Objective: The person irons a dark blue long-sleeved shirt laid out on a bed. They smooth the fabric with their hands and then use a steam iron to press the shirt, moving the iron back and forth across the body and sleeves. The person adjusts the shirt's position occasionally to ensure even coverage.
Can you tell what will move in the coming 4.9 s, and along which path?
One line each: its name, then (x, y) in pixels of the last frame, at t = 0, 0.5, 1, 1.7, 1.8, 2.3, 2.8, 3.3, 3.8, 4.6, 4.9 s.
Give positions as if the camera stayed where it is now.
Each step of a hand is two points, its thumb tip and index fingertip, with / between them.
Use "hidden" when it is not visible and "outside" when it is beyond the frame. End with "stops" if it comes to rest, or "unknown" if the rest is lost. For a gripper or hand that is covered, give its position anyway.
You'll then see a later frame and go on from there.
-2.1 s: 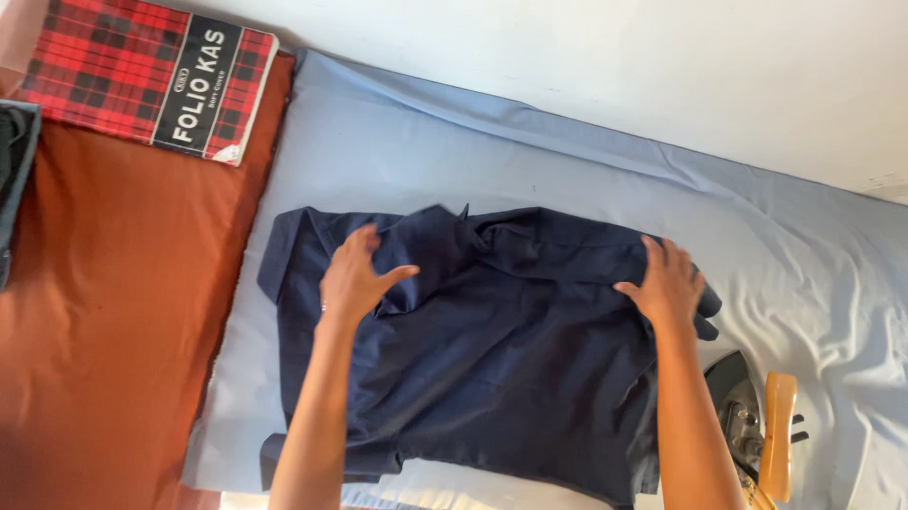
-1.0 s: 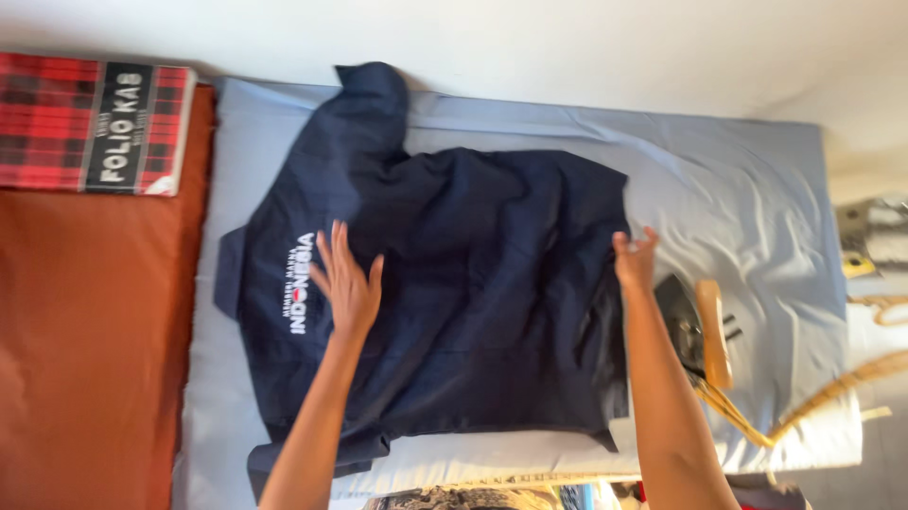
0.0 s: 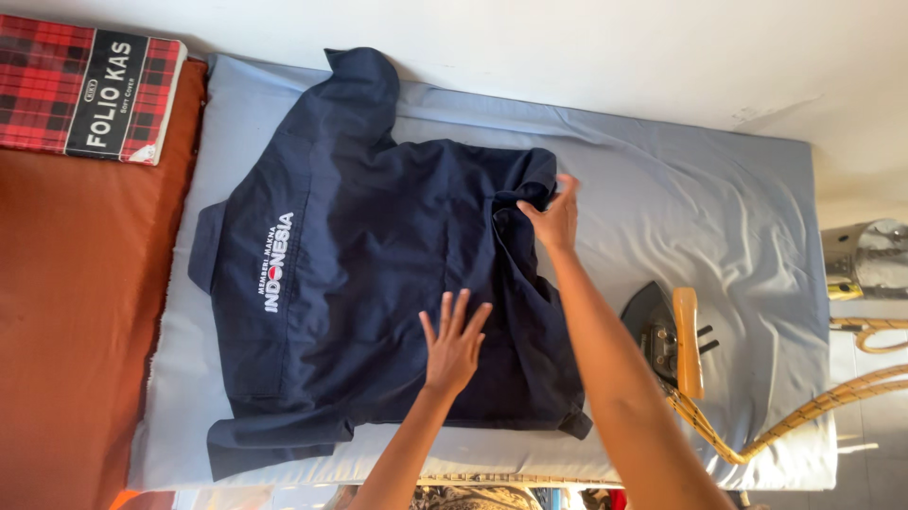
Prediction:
dark blue shirt: (397, 283) (410, 270) (414, 269) (417, 277) (416, 272) (412, 268) (407, 271) (412, 287) (416, 287) (440, 275) (450, 272)
left hand: (482, 333)/(484, 304) (521, 326)/(524, 298) (539, 346)/(548, 318) (541, 350)/(550, 322) (542, 349)/(550, 321) (583, 384)/(558, 360) (529, 353)/(534, 362) (553, 417)/(563, 394) (527, 375)/(519, 360) (563, 402)/(549, 381) (557, 401)/(546, 385)
right hand: (530, 198)/(563, 180) (627, 168)/(645, 172) (623, 156)/(634, 157) (617, 195)/(619, 159) (623, 183)/(645, 147) (624, 221)/(637, 220) (566, 362)/(584, 364) (575, 401)/(598, 396) (596, 384)/(601, 369) (609, 258)/(604, 245) (609, 262)/(606, 244)

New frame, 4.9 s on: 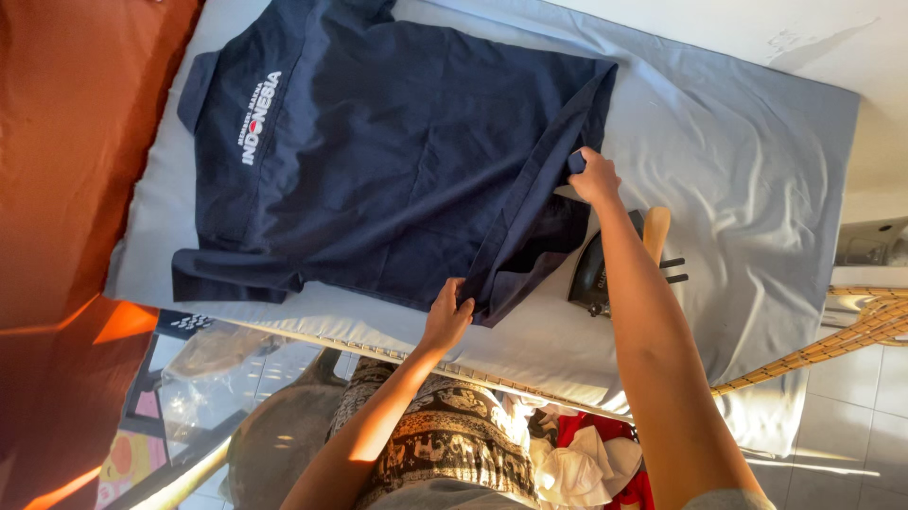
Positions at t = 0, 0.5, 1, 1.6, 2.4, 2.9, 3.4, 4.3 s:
dark blue shirt: (390, 156) (384, 165) (416, 157) (387, 153) (357, 156) (343, 146) (361, 134) (369, 120)
left hand: (472, 302)/(467, 287) (506, 319)/(505, 299) (545, 316)/(546, 294) (471, 302)/(482, 295) (170, 195)/(146, 187) (157, 138)/(104, 116) (226, 58)/(201, 21) outside
right hand: (571, 182)/(573, 162) (567, 213)/(558, 206) (581, 307)/(566, 286) (490, 333)/(504, 298) (429, 282)/(441, 260) (336, 264)/(347, 231) (309, 163)/(319, 127) (324, 162)/(330, 129)

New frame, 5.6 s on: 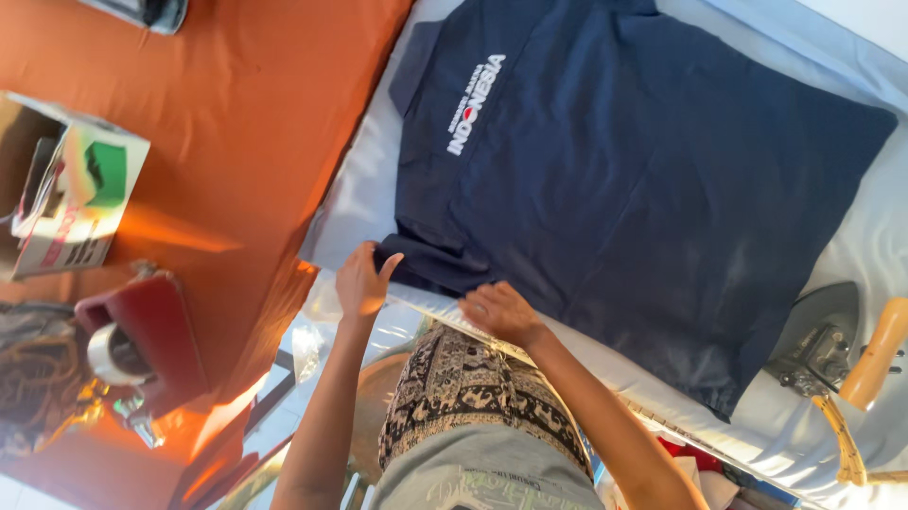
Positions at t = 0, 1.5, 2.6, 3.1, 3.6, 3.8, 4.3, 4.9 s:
dark blue shirt: (610, 177) (610, 173) (574, 198) (584, 189) (593, 183) (605, 182) stops
left hand: (401, 255)/(378, 251) (439, 246)/(410, 241) (402, 279)/(384, 272) (402, 282)/(383, 282) (397, 285)/(362, 283) (468, 226)/(446, 213) (504, 218)/(485, 172) (505, 212)/(486, 168)
right hand: (466, 322)/(465, 303) (702, 389)/(718, 365) (742, 426)/(744, 391) (737, 435)/(740, 401) (751, 428)/(753, 396) (737, 363)/(775, 351) (688, 324)/(726, 314) (693, 321)/(731, 311)

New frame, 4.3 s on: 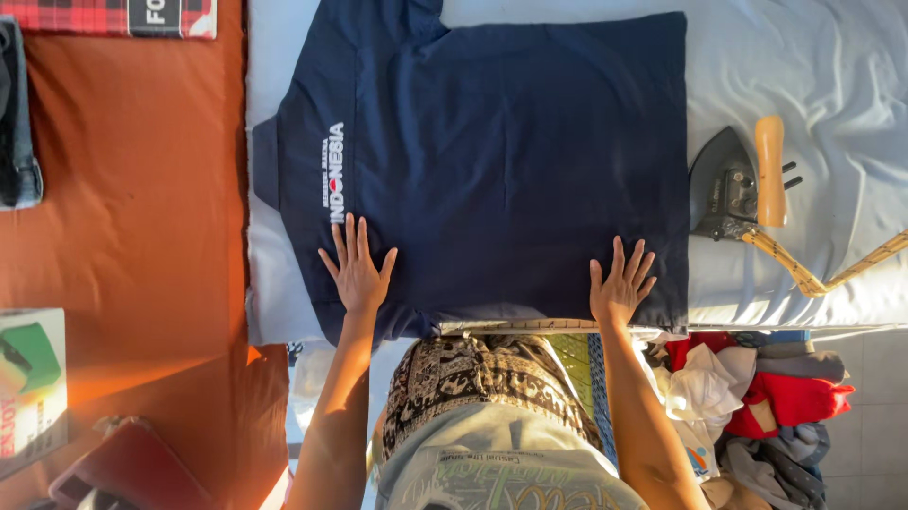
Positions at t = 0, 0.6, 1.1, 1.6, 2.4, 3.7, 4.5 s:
dark blue shirt: (475, 173) (475, 173) (475, 173) (475, 173) (475, 173) (460, 194) (447, 203)
left hand: (394, 250)/(359, 220) (393, 245)/(358, 217) (395, 243)/(360, 213) (393, 244)/(360, 215) (343, 209)/(308, 182) (302, 181)/(275, 191) (311, 98)/(288, 70)
right hand: (592, 263)/(617, 240) (594, 258)/(619, 236) (594, 260)/(616, 239) (595, 262)/(617, 241) (559, 229)/(570, 204) (556, 240)/(560, 218) (553, 230)/(556, 212)

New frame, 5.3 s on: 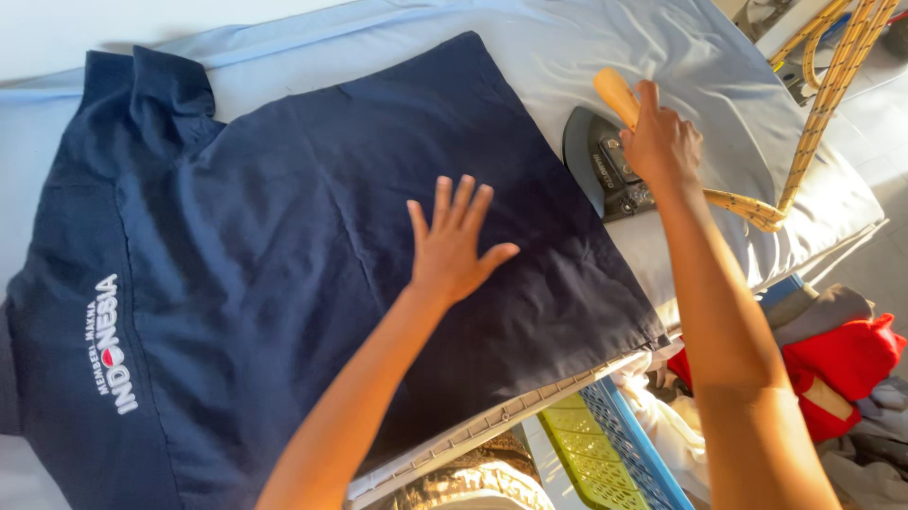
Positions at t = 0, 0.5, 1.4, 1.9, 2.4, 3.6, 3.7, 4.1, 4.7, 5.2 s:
dark blue shirt: (305, 276) (305, 276) (305, 276) (305, 276) (305, 276) (340, 303) (336, 295) (355, 301) (330, 305) (330, 305)
steam iron with wooden handle: (610, 159) (602, 135) (495, 119) (457, 168) (422, 172) (246, 239) (246, 239) (246, 239) (241, 242) (234, 277)
left hand: (516, 247)/(484, 187) (541, 276)/(510, 214) (356, 246)/(309, 204) (352, 244)/(302, 201) (342, 245)/(280, 205) (59, 127)/(35, 134) (56, 115)/(34, 122) (55, 85)/(42, 95) (110, 258)/(74, 223) (16, 336)/outside
right hand: (615, 141)/(640, 92) (611, 115)/(630, 45) (506, 88)/(499, 48) (456, 146)/(434, 110) (403, 150)/(381, 104) (169, 102)/(161, 109) (157, 47)/(161, 41) (192, 77)/(206, 72) (213, 232)/(151, 179) (173, 281)/(101, 241)

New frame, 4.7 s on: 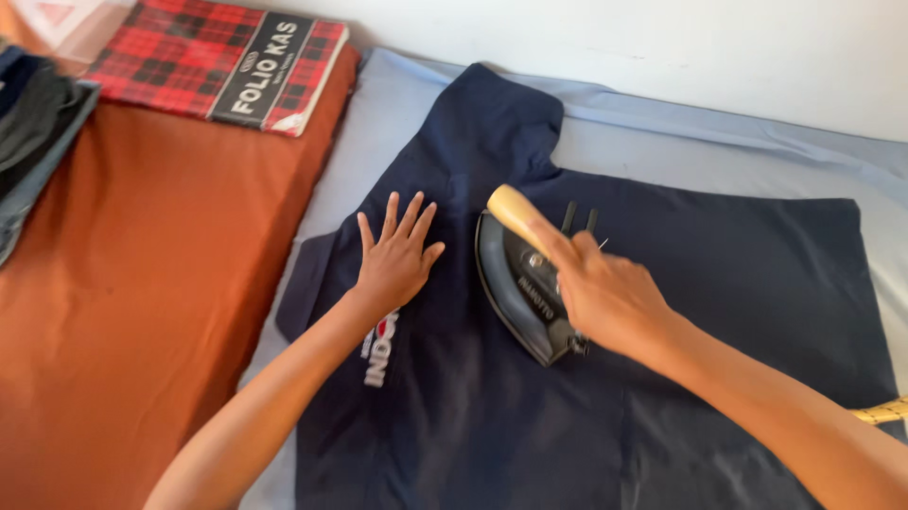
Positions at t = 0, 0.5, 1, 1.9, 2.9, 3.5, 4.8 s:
steam iron with wooden handle: (529, 276) (515, 307) (494, 269) (490, 394) (612, 409) outside outside
left hand: (439, 243)/(430, 204) (358, 272)/(360, 241) (361, 266)/(370, 252) (336, 355)/(338, 336) (442, 457)/(410, 406) (601, 336)/(568, 288) (613, 341)/(576, 284)
right hand: (557, 280)/(539, 216) (517, 313)/(488, 254) (489, 271)/(469, 204) (493, 422)/(464, 364) (659, 430)/(659, 366) outside/(757, 493) outside

